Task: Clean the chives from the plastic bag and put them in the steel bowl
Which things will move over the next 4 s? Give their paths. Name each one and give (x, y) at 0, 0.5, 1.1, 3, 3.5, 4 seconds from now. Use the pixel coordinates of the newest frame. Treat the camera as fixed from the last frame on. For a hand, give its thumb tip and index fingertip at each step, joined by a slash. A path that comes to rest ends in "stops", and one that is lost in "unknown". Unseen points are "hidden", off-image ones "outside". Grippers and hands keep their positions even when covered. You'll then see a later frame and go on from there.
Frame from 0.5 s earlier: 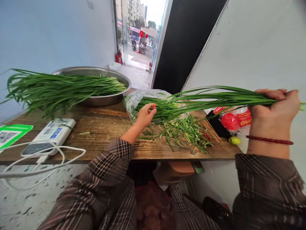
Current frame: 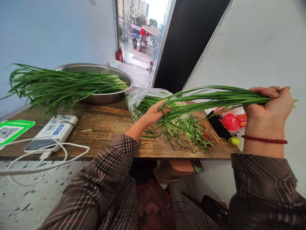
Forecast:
bunch of green chives: (227, 98) (225, 98) (224, 98) (218, 91) stops
left hand: (169, 111)/(170, 104) (149, 107)/(148, 112) (172, 114)/(169, 120) (164, 100)/(166, 106) (169, 104)/(168, 105) (170, 107)/(167, 107)

